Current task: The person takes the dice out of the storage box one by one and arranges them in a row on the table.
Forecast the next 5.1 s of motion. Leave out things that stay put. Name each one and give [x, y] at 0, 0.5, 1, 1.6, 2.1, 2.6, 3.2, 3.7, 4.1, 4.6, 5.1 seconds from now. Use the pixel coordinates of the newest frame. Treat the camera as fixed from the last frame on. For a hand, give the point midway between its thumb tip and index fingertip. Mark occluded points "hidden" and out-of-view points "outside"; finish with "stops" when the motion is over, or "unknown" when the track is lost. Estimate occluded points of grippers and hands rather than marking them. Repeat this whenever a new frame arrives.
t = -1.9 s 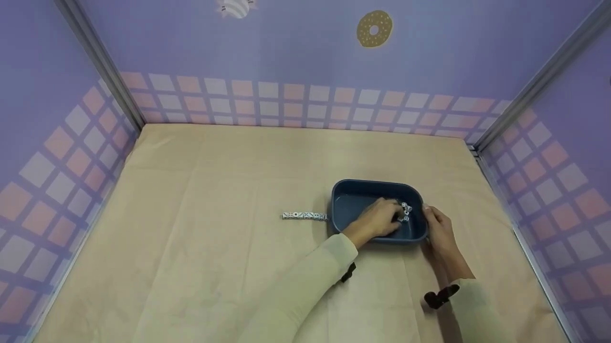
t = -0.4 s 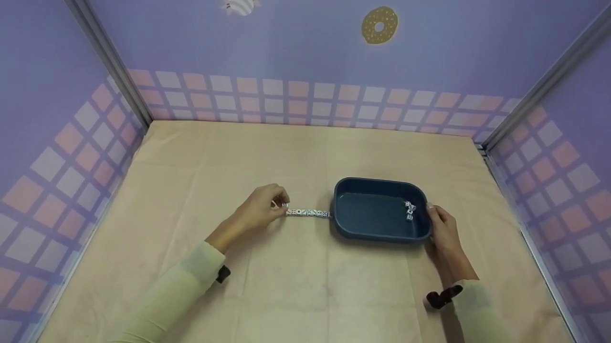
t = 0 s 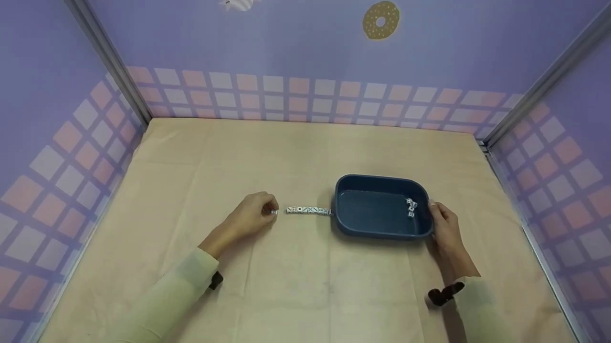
left hand: [273, 209] [278, 206] [284, 206] [288, 207] [288, 206] [292, 200] [370, 194] [410, 201] [417, 197] [410, 201] [402, 203]

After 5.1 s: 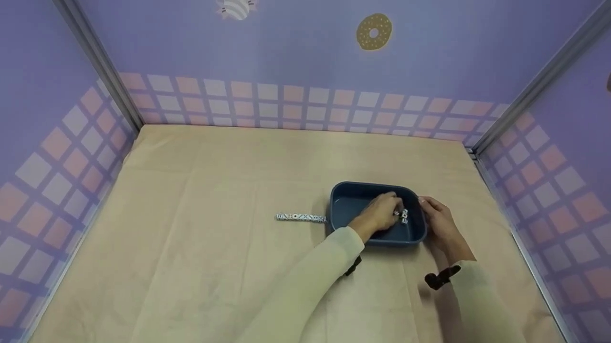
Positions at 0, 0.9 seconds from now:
small white die: [396, 212] [343, 198]
left hand: [396, 210] [341, 195]

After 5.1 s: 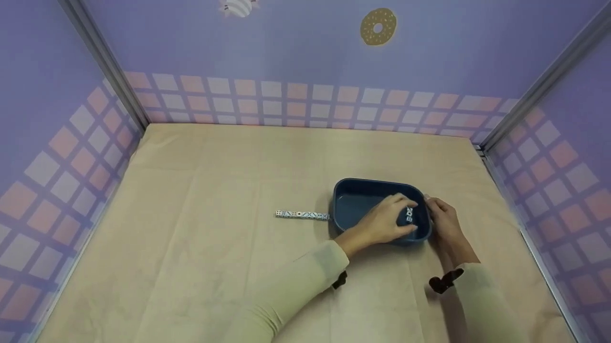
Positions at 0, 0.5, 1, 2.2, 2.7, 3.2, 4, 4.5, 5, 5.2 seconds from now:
small white die: [410, 213] [410, 213] [409, 217] [410, 223] [408, 207] [345, 201] [269, 210] stops
left hand: [413, 212] [419, 213] [414, 216] [406, 220] [406, 203] [343, 198] [268, 207] [269, 209] stops

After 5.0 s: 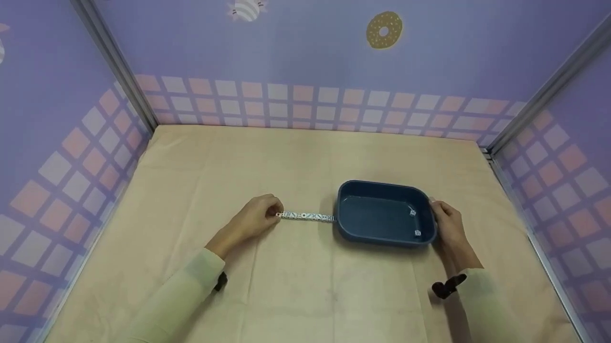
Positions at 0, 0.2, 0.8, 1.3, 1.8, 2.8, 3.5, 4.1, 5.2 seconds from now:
small white die: [412, 212] [412, 212] [412, 212] [412, 212] [412, 212] [412, 212] [408, 220] [388, 198] [272, 209]
left hand: [279, 211] [279, 211] [281, 211] [285, 210] [331, 201] [413, 210] [406, 221] [385, 196] [272, 205]

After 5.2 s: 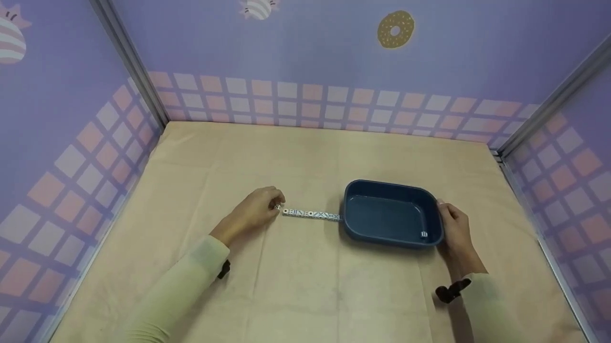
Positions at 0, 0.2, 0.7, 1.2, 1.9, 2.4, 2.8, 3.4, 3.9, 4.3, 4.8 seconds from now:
small white die: [424, 233] [424, 233] [424, 233] [424, 233] [424, 233] [424, 233] [424, 233] [424, 235] [424, 223] [383, 213] [293, 204]
left hand: [279, 203] [281, 206] [283, 207] [287, 208] [373, 225] [401, 222] [425, 227] [424, 233] [421, 220] [381, 210] [294, 201]

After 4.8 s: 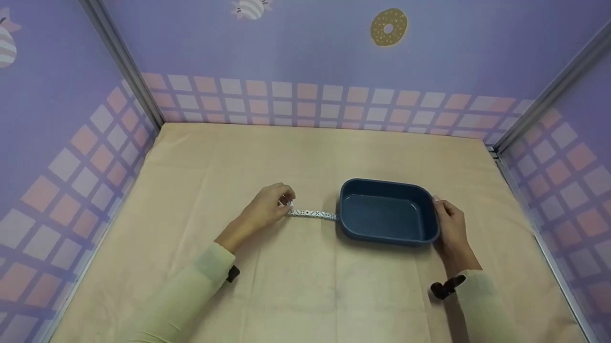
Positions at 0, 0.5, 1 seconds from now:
small white die: [289, 204] [272, 207] [271, 209]
left hand: [290, 200] [272, 203] [273, 204]

